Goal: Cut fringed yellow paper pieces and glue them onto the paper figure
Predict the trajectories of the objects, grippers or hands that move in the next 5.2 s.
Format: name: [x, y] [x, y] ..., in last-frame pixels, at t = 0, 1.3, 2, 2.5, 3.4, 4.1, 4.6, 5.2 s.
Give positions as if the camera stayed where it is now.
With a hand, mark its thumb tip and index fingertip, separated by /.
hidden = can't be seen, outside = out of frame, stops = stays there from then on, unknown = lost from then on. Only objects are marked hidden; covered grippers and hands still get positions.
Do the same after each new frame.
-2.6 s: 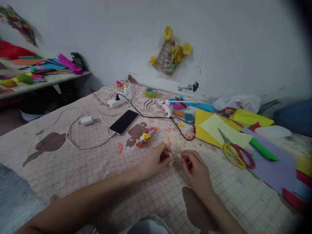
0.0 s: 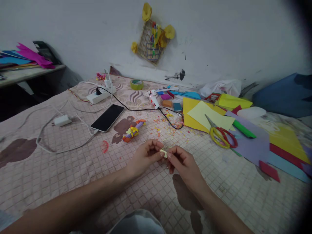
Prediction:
small pale yellow paper piece: [164, 153] [166, 155] [176, 151] [176, 151] hidden hidden hidden hidden
small pale yellow paper piece: hidden hidden [159, 151] [163, 153] [169, 156] [167, 156] stops
left hand: [167, 154]/[164, 149] [167, 154]/[163, 158] [156, 148]/[157, 147] [160, 151]/[161, 152] [167, 159]/[171, 161] [170, 157]/[164, 152] [169, 157]/[166, 160] [169, 158]/[164, 161]
right hand: [166, 153]/[169, 160] [168, 152]/[169, 162] [178, 153]/[179, 156] [177, 150]/[177, 154] [172, 153]/[171, 160] [172, 153]/[169, 162] stops

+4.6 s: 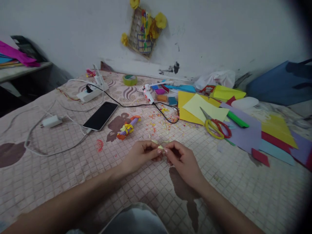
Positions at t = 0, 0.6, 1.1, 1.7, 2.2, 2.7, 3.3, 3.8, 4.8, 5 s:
small pale yellow paper piece: [161, 148] [161, 150] [161, 151] [161, 152] [161, 153] [161, 154] [176, 139] [177, 141] hidden hidden
small pale yellow paper piece: hidden [154, 143] [154, 143] [154, 143] [154, 143] [154, 143] [154, 143] [155, 145] [161, 147] [158, 145]
left hand: [164, 152]/[162, 154] [164, 152]/[160, 156] [165, 153]/[159, 157] [165, 153]/[159, 158] [164, 154]/[158, 158] [163, 150]/[158, 156] [154, 141]/[152, 146] [153, 147]/[157, 145] [159, 148]/[162, 149] [159, 144]/[158, 148]
right hand: [165, 150]/[164, 154] [165, 148]/[165, 156] [167, 146]/[165, 156] [166, 147]/[166, 158] [163, 151]/[164, 158] [163, 152]/[165, 159] [177, 143]/[179, 148] [181, 141]/[177, 142] [163, 151]/[161, 150] [167, 148]/[164, 149]

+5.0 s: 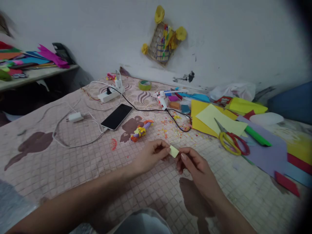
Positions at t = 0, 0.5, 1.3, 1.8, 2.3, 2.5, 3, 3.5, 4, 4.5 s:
small pale yellow paper piece: [174, 151] [177, 160] [178, 157] [178, 156] [178, 157] [178, 157] [177, 156] [177, 157] [178, 157] [191, 152]
left hand: [173, 150]/[171, 154] [177, 159]/[173, 160] [178, 160]/[175, 159] [178, 160]/[172, 159] [179, 160]/[172, 154] [179, 160]/[172, 154] [178, 159]/[173, 154] [179, 160]/[173, 163] [178, 159]/[173, 164] [164, 148]/[165, 148]
right hand: [181, 156]/[177, 156] [180, 163]/[177, 161] [179, 160]/[179, 161] [181, 156]/[179, 160] [180, 157]/[179, 161] [180, 157]/[178, 161] [178, 158]/[179, 162] [183, 154]/[180, 162] [179, 157]/[181, 164] [195, 152]/[192, 154]

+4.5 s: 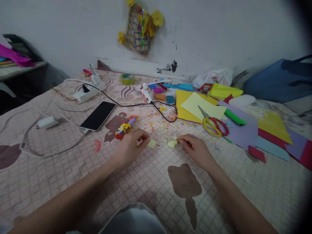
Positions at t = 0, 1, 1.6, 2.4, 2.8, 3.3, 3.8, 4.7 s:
small pale yellow paper piece: [152, 144] [163, 149] [163, 149] [161, 153] [161, 149] stops
left hand: [149, 141]/[150, 141] [156, 149]/[164, 144] [161, 154]/[163, 155] [160, 153]/[162, 153] [159, 149]/[161, 149] [161, 150]/[157, 149] [160, 149]/[155, 143] [161, 150]/[156, 150]
right hand: [179, 140]/[177, 143] [165, 149]/[165, 155] [165, 152]/[165, 150] [164, 151]/[164, 147] [162, 152]/[164, 150] [162, 150]/[164, 154] [162, 148]/[163, 147] [163, 148]/[164, 153]

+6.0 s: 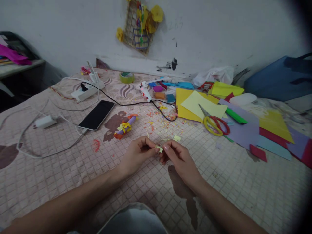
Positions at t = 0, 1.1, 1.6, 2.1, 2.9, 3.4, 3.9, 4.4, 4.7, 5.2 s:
small pale yellow paper piece: [159, 148] [158, 149] [159, 150] [162, 147] [173, 136] [180, 131] [182, 129] [171, 137] [168, 139] [166, 139]
left hand: [162, 150]/[155, 150] [162, 152]/[156, 157] [159, 148]/[155, 157] [157, 147]/[156, 152] [161, 155]/[161, 160] [178, 154]/[185, 152] [154, 124]/[156, 125] [168, 137]/[168, 135] [169, 138]/[165, 142] [168, 138]/[162, 142]
right hand: [164, 146]/[163, 153] [159, 151]/[163, 158] [160, 151]/[163, 160] [167, 148]/[168, 155] [176, 139]/[176, 138] [182, 133]/[183, 135] [183, 131]/[184, 133] [176, 139]/[172, 135] [175, 139]/[170, 137] [210, 124]/[217, 121]

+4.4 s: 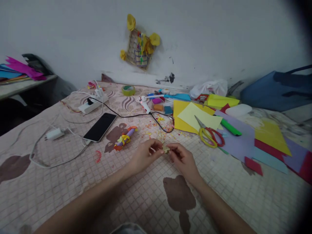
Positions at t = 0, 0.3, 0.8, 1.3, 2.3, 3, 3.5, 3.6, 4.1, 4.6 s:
scissors with yellow and red handles: [207, 133] [207, 133] [206, 132] [214, 127] [182, 147] [181, 149] [177, 161] [174, 162] [173, 161] [170, 163]
small pale yellow paper piece: [166, 150] [163, 151] [161, 151] [151, 137] [164, 157] [165, 159] [162, 139] [161, 141] [158, 138] [157, 139]
left hand: [163, 150]/[163, 147] [164, 151]/[161, 154] [162, 151]/[158, 154] [153, 138]/[151, 141] [167, 162]/[163, 167] [167, 158]/[163, 161] [162, 138]/[159, 143] [161, 139]/[158, 145] [159, 139]/[157, 143] [158, 139]/[156, 142]
right hand: [170, 152]/[167, 147] [169, 151]/[165, 149] [206, 135]/[212, 132] [211, 128]/[219, 128] [168, 156]/[174, 156] [168, 158]/[174, 155] [173, 166]/[168, 169] [169, 167]/[166, 172] [166, 169]/[168, 175] [163, 170]/[168, 176]

